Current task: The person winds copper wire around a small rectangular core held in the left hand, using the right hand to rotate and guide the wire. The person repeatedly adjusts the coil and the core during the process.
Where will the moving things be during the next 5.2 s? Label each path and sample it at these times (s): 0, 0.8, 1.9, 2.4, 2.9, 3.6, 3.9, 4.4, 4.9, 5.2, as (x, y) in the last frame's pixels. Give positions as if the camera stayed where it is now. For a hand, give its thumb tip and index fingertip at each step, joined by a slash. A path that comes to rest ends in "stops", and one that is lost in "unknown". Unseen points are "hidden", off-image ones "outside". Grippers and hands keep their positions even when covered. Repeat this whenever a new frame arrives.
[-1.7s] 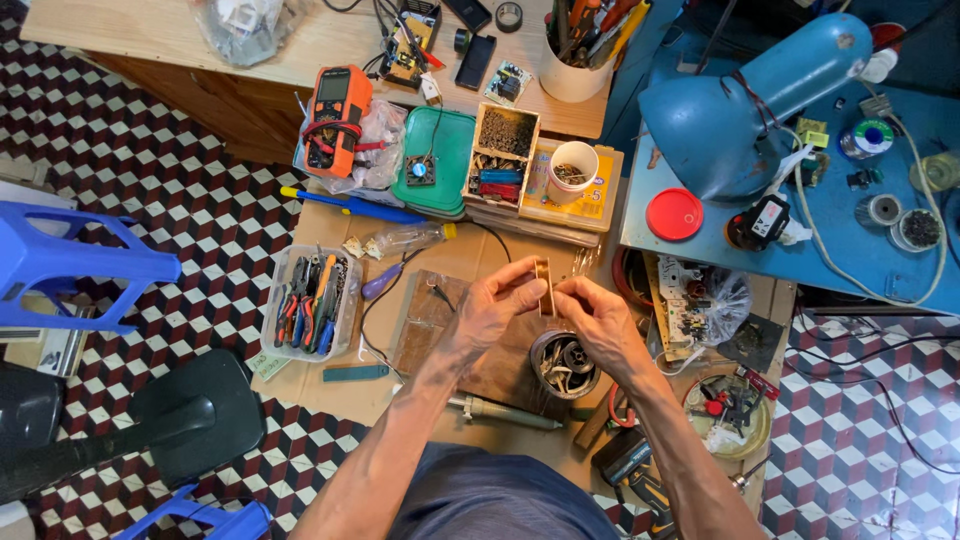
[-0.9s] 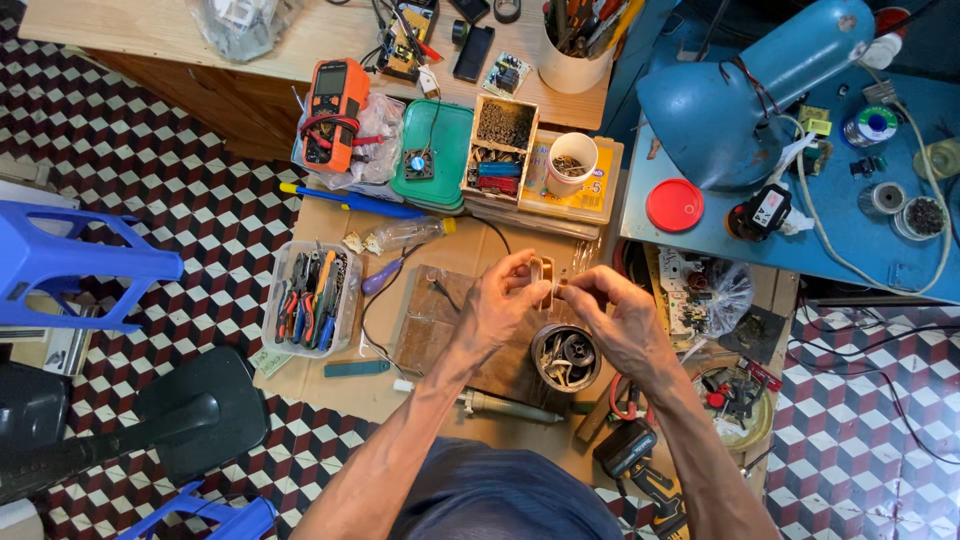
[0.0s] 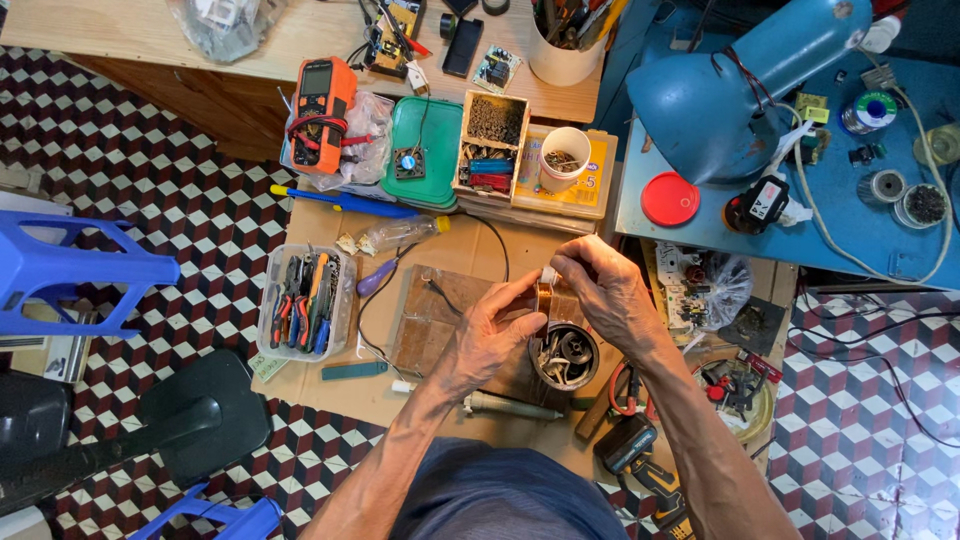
small rectangular bobbin core with copper winding: (542, 303) (528, 276) (541, 287) (535, 304) (526, 286) (531, 302) (535, 310) (539, 313) (542, 315) (554, 309)
left hand: (538, 319)/(540, 274) (509, 273)/(519, 262) (540, 289)/(530, 261) (530, 303)/(526, 278) (525, 281)/(519, 268) (526, 298)/(524, 279) (533, 309)/(528, 285) (535, 311)/(530, 285) (536, 313)/(536, 287) (544, 303)/(538, 289)
right hand: (558, 264)/(561, 264) (556, 316)/(553, 313) (563, 305)/(568, 299) (557, 280)/(565, 275) (553, 307)/(563, 299) (548, 270)/(558, 266) (547, 265)/(558, 261) (550, 269)/(558, 265) (554, 281)/(553, 284) (555, 277)/(549, 283)

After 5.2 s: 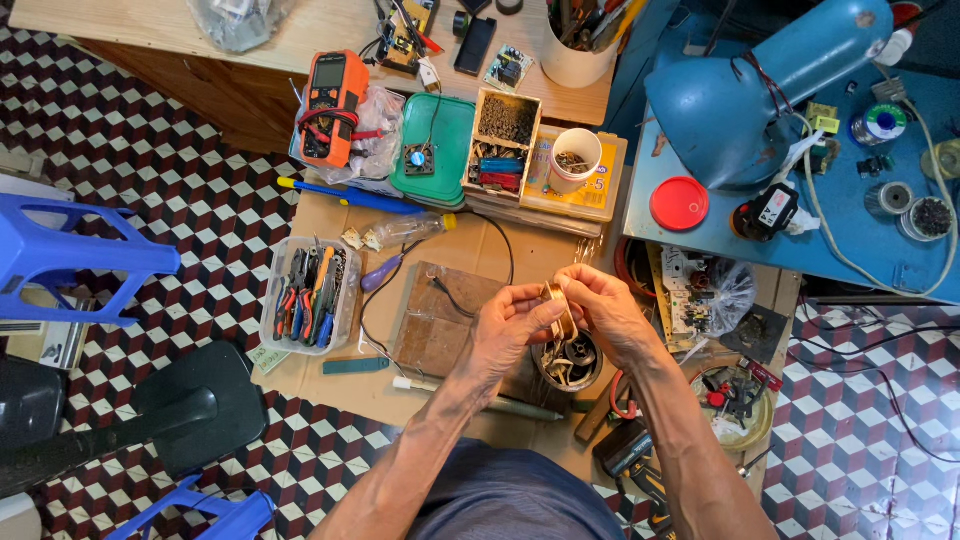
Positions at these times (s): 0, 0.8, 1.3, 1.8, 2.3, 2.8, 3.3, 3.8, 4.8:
small rectangular bobbin core with copper winding: (561, 310) (567, 298) (568, 301) (564, 286) (583, 297) (567, 273) (563, 266) (577, 258) (571, 272)
left hand: (553, 305)/(545, 290) (559, 295)/(555, 281) (565, 301)/(563, 277) (555, 284)/(550, 264) (583, 301)/(567, 267) (557, 270)/(553, 251) (563, 262)/(555, 244) (571, 251)/(562, 237) (555, 252)/(567, 240)
right hand: (563, 279)/(556, 285) (572, 271)/(567, 275) (578, 271)/(569, 277) (576, 276)/(566, 279) (593, 286)/(582, 291) (601, 288)/(589, 282) (586, 274)/(573, 268) (596, 263)/(589, 262) (589, 280)/(586, 265)

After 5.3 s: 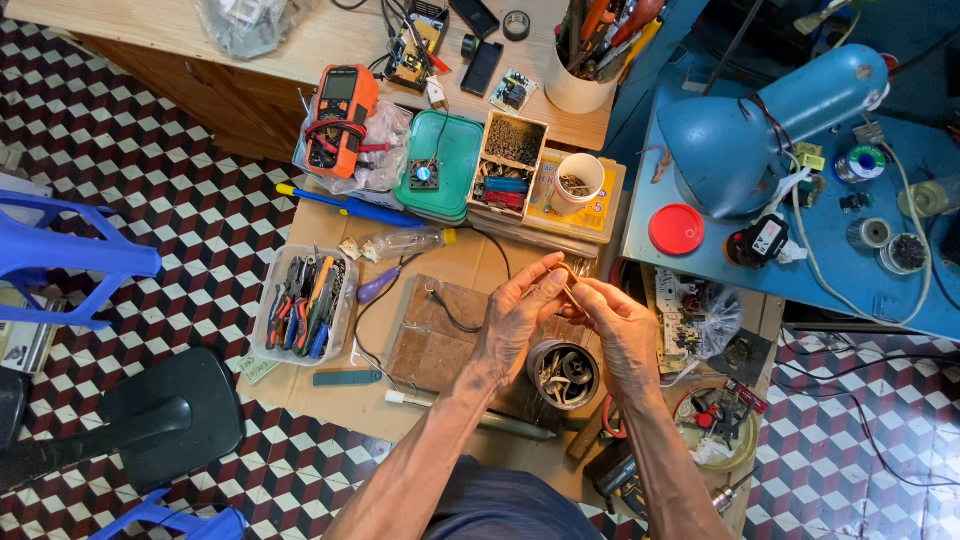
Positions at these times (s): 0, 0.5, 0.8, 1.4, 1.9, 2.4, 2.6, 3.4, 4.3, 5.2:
small rectangular bobbin core with copper winding: (571, 289) (565, 292) (569, 293) (552, 292) (509, 282) (499, 281) (505, 281) (534, 281) (565, 289) (556, 321)
left hand: (556, 280)/(561, 261) (551, 280)/(559, 263) (543, 278)/(555, 266) (517, 269)/(542, 257) (485, 257)/(522, 250) (483, 262)/(517, 252) (495, 265)/(527, 256) (505, 249)/(531, 256) (570, 274)/(558, 267) (552, 324)/(553, 288)
right hand: (583, 291)/(574, 281) (572, 288)/(567, 283) (560, 293)/(581, 271) (537, 312)/(578, 284) (548, 319)/(559, 294) (544, 316)/(551, 307) (546, 310)/(550, 299) (574, 305)/(575, 299) (583, 304)/(586, 294) (576, 282)/(586, 276)

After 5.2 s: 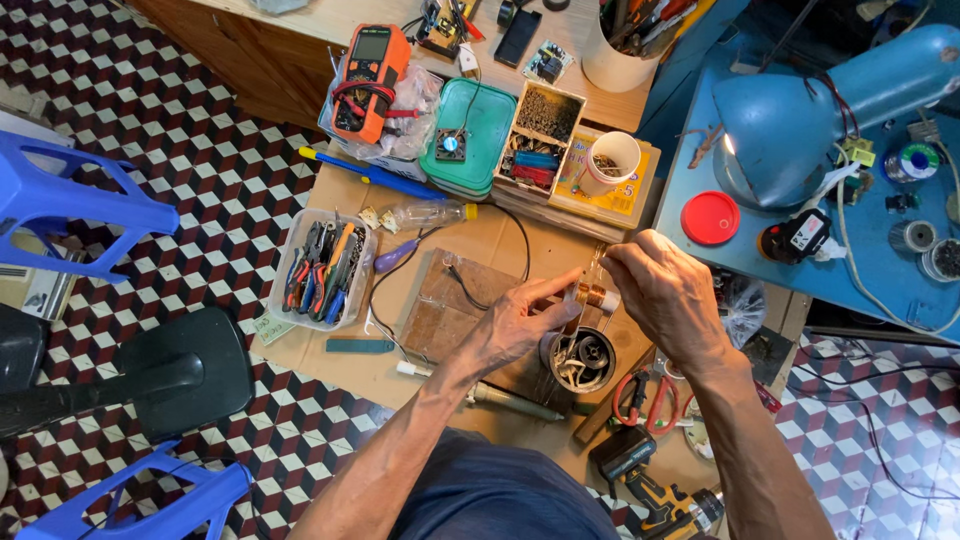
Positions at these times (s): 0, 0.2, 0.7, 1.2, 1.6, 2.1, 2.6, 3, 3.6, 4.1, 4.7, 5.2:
small rectangular bobbin core with copper winding: (578, 305) (582, 304) (590, 304) (557, 277) (554, 278) (561, 279) (564, 279) (564, 294) (576, 311) (561, 299) (549, 281) (542, 280)
left hand: (575, 307)/(578, 270) (577, 308)/(581, 272) (580, 311)/(592, 273) (535, 264)/(565, 259) (531, 265)/(560, 264) (539, 269)/(553, 262) (558, 276)/(556, 253) (563, 293)/(561, 263) (572, 314)/(579, 283) (547, 297)/(565, 273) (524, 273)/(546, 264) (518, 268)/(557, 264)
right hand: (605, 265)/(616, 259) (608, 262)/(618, 257) (613, 266)/(620, 261) (593, 290)/(598, 286) (585, 309)/(590, 300) (584, 313)/(586, 305) (588, 304)/(594, 303) (582, 286)/(592, 280) (593, 270)/(602, 265) (593, 294)/(597, 291) (582, 312)/(586, 309) (620, 302)/(624, 302)

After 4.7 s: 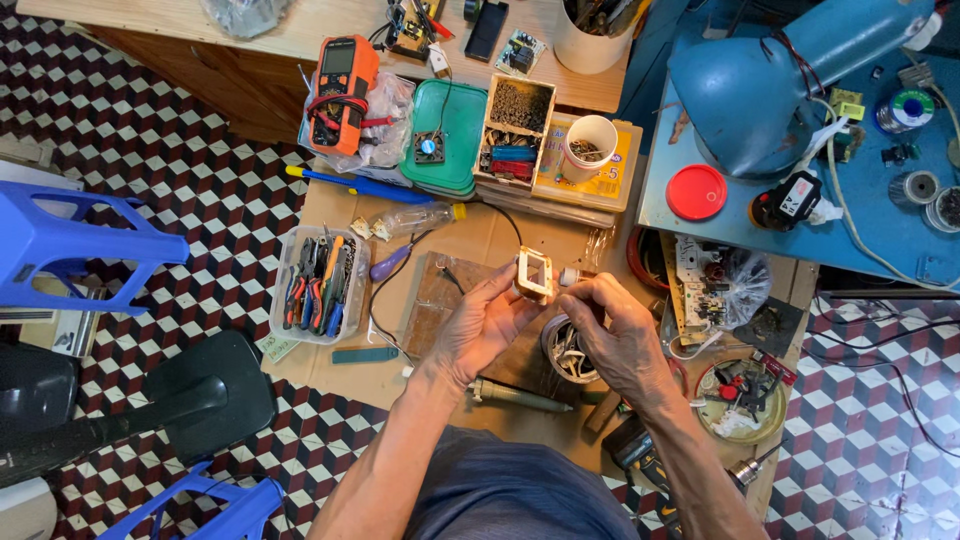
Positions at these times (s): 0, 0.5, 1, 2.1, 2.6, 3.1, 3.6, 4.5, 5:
small rectangular bobbin core with copper winding: (534, 274) (526, 275) (536, 254) (545, 273) (543, 291) (549, 296) (533, 257) (538, 270) (549, 289)
left hand: (508, 269)/(530, 258) (499, 265)/(540, 258) (510, 249)/(534, 247) (544, 272)/(539, 240) (541, 296)/(544, 259) (540, 303)/(546, 264) (520, 255)/(528, 231) (539, 275)/(528, 242) (543, 301)/(542, 261)
right hand: (566, 303)/(571, 300) (604, 289)/(610, 289) (587, 296)/(591, 299) (573, 291)/(580, 293) (554, 262)/(565, 258) (565, 255)/(571, 251) (559, 303)/(559, 304) (569, 299)/(568, 301) (561, 250)/(568, 249)

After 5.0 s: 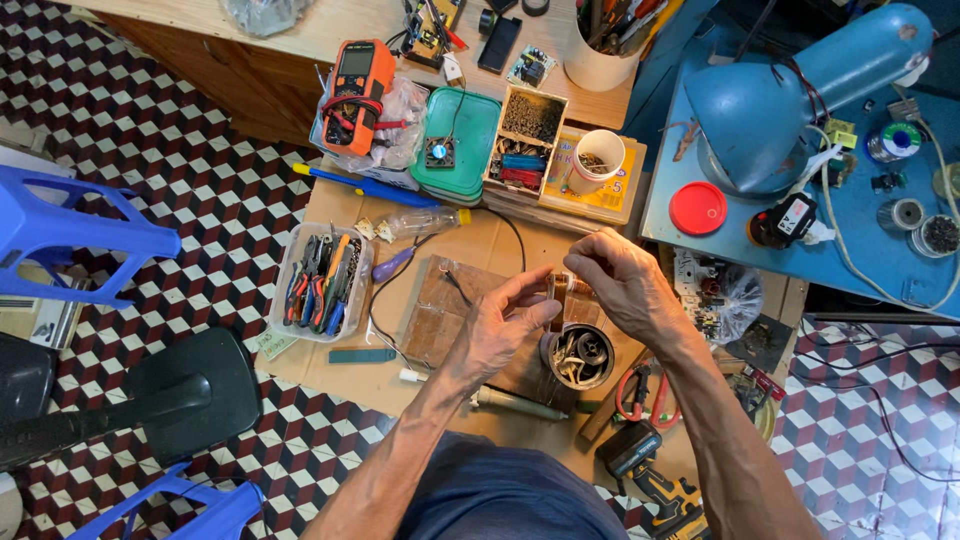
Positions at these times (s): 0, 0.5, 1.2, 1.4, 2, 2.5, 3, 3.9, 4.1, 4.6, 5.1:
small rectangular bobbin core with copper winding: (557, 299) (544, 281) (543, 270) (540, 277) (552, 293) (544, 279) (546, 264) (551, 295) stops
left hand: (552, 310)/(550, 271) (537, 286)/(538, 256) (539, 268)/(534, 241) (539, 278)/(531, 247) (549, 297)/(545, 261) (538, 277)/(545, 251) (539, 263)/(536, 238) (547, 303)/(545, 262) stops
right hand: (572, 261)/(577, 260) (558, 296)/(556, 298) (561, 317)/(559, 316) (570, 291)/(568, 289) (565, 252)/(570, 251) (558, 283)/(553, 288) (560, 310)/(555, 310) (565, 246)/(571, 248) stops

